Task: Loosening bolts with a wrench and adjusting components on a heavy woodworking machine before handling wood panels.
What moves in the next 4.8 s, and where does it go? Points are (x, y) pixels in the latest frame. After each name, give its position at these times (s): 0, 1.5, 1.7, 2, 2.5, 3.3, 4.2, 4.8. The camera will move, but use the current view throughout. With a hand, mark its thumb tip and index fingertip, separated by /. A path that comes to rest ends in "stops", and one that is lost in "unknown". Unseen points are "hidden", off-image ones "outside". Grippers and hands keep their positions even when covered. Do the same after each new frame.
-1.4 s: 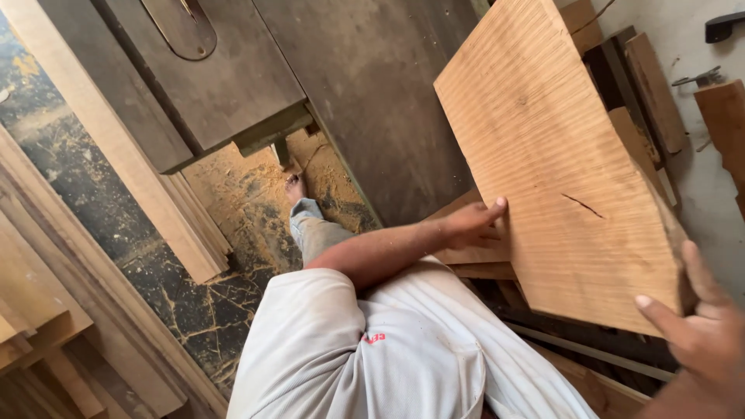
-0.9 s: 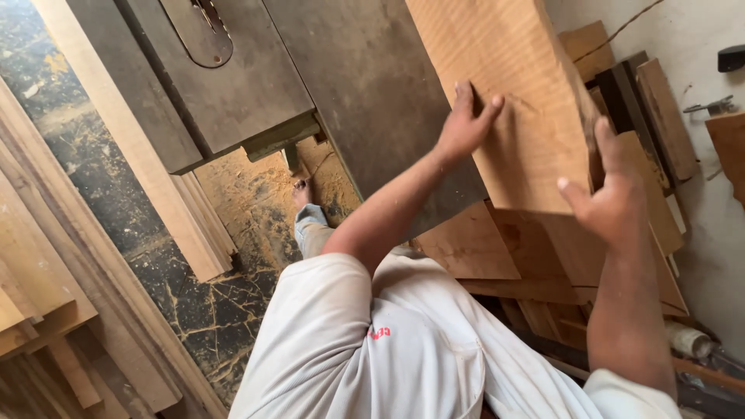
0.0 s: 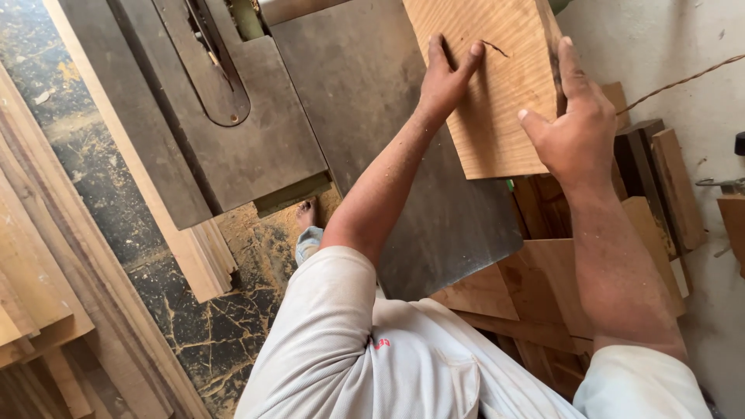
thick wooden slab with rough edge: (495, 64) hidden hidden hidden outside (732, 208) (597, 254) (562, 168)
left hand: (480, 49)/(434, 35) (483, 67)/(446, 23) (482, 114)/(457, 62) (459, 124)/(440, 81) (369, 17)/(404, 22) outside (523, 204)/(530, 205) (550, 149)/(501, 122)

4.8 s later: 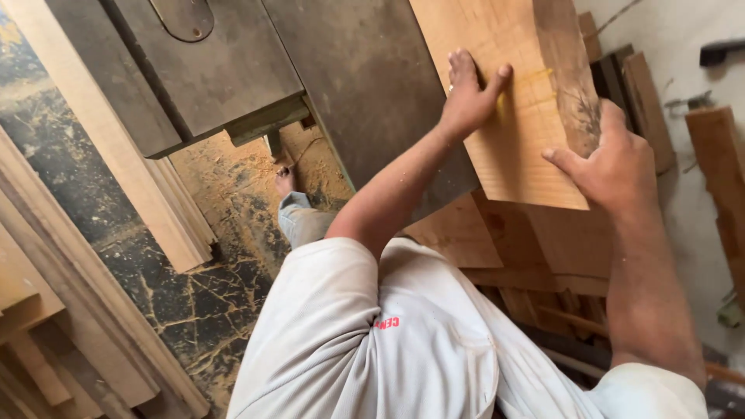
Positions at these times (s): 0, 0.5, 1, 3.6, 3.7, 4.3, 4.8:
thick wooden slab with rough edge: (518, 87) (498, 36) outside outside outside (556, 41) (515, 164)
left hand: (507, 71)/(460, 51) (485, 11)/(440, 1) outside outside outside (498, 82)/(496, 75) (395, 159)/(423, 136)
right hand: (549, 158)/(608, 99) (535, 119)/(593, 33) (515, 52)/outside outside outside (624, 116)/(604, 119) (587, 272)/(611, 196)

